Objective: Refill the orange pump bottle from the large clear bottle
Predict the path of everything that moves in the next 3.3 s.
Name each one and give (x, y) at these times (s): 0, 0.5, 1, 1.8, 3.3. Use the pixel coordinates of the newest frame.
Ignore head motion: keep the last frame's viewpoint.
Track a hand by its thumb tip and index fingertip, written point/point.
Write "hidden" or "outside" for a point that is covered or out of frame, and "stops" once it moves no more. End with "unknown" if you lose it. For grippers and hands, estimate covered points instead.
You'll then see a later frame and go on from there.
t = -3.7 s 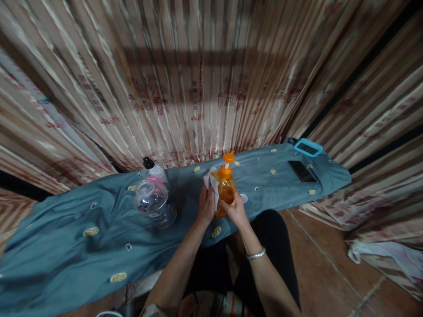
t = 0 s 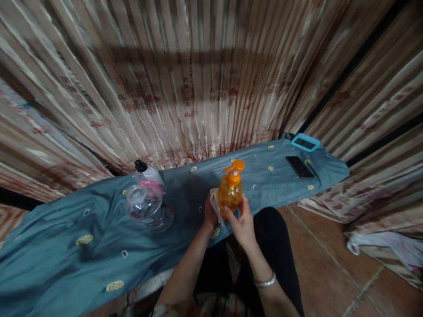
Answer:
orange pump bottle: (231, 192) (223, 184) (219, 177) (239, 149) (240, 150)
white tissue: (215, 204) (215, 206) (218, 201) (220, 173) (211, 180)
left hand: (224, 197)/(221, 195) (212, 192)/(213, 191) (221, 203)/(210, 186) (223, 183)/(217, 172) (215, 183)/(213, 180)
right hand: (224, 204)/(233, 190) (221, 187)/(221, 180) (218, 185)/(221, 179) (238, 147)/(235, 148) (232, 158)/(233, 156)

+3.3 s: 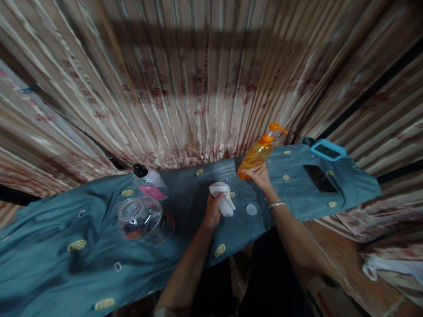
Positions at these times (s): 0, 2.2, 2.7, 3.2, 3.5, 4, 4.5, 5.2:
white tissue: (223, 198) (194, 277) stops
small clear bottle with pink label: (152, 186) (177, 182) (227, 214) (224, 210) (223, 214) (225, 212) (225, 213) (225, 210)
black bottle cap: (139, 170) (185, 161) (237, 200) (232, 196) (232, 206) (234, 205) (232, 208) (232, 209)
left hand: (223, 191)/(220, 186) (204, 232)/(204, 220) (221, 231)/(210, 211) (237, 222)/(223, 205) stops
right hand: (243, 164)/(245, 160) (188, 175)/(190, 173) (231, 211)/(236, 203) (222, 208)/(236, 187) (219, 196)/(225, 191) (223, 200)/(225, 185) (223, 202)/(228, 186) (223, 201)/(228, 190)

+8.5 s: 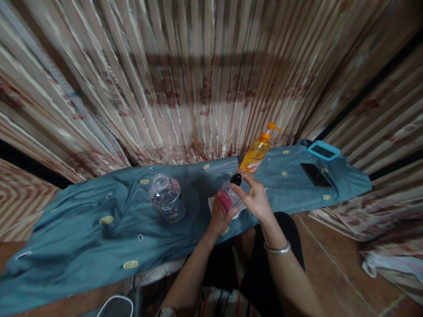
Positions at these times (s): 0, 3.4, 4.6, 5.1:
black bottle cap: (236, 180) (254, 187) stops
large clear bottle with silver and orange label: (167, 199) (265, 247) (277, 250) (281, 244)
left hand: (237, 209)/(226, 192) (239, 215)/(218, 190) (304, 283)/(273, 219) (255, 241)/(230, 195)
right hand: (230, 181)/(233, 176) (239, 279)/(237, 266) (298, 284)/(268, 278) (313, 282)/(280, 259)

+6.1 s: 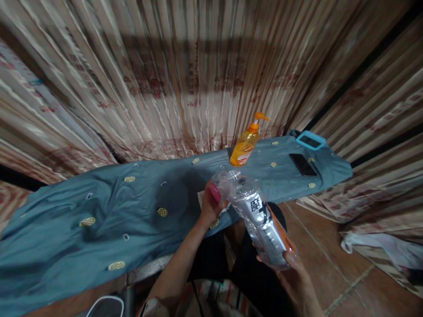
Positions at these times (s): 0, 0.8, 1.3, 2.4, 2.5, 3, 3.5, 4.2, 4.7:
large clear bottle with silver and orange label: (262, 224) (273, 225) (275, 226) (278, 230) (279, 230) (280, 230) (282, 231) stops
right hand: (284, 250)/(273, 234) (296, 255)/(290, 227) (302, 263)/(292, 231) (298, 281)/(300, 236) (296, 279)/(300, 236) (301, 285)/(301, 238) (296, 274)/(307, 236) (294, 272)/(310, 236) (296, 267)/(312, 236)

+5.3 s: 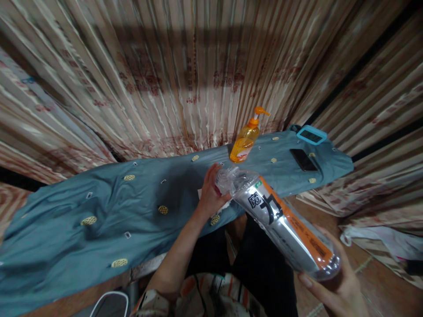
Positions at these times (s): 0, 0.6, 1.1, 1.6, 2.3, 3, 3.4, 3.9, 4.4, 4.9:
left hand: (236, 193)/(221, 167) (232, 186)/(224, 172) (231, 185)/(223, 172) (231, 182)/(223, 171) (235, 179)/(224, 173) stops
right hand: (296, 262)/(313, 230) (294, 267)/(311, 231) (298, 263)/(315, 231) (298, 267)/(315, 231) (299, 265)/(317, 231) (298, 266)/(317, 230) (298, 264)/(317, 231) (301, 265)/(320, 231) (303, 266)/(321, 231) (303, 263)/(322, 228)

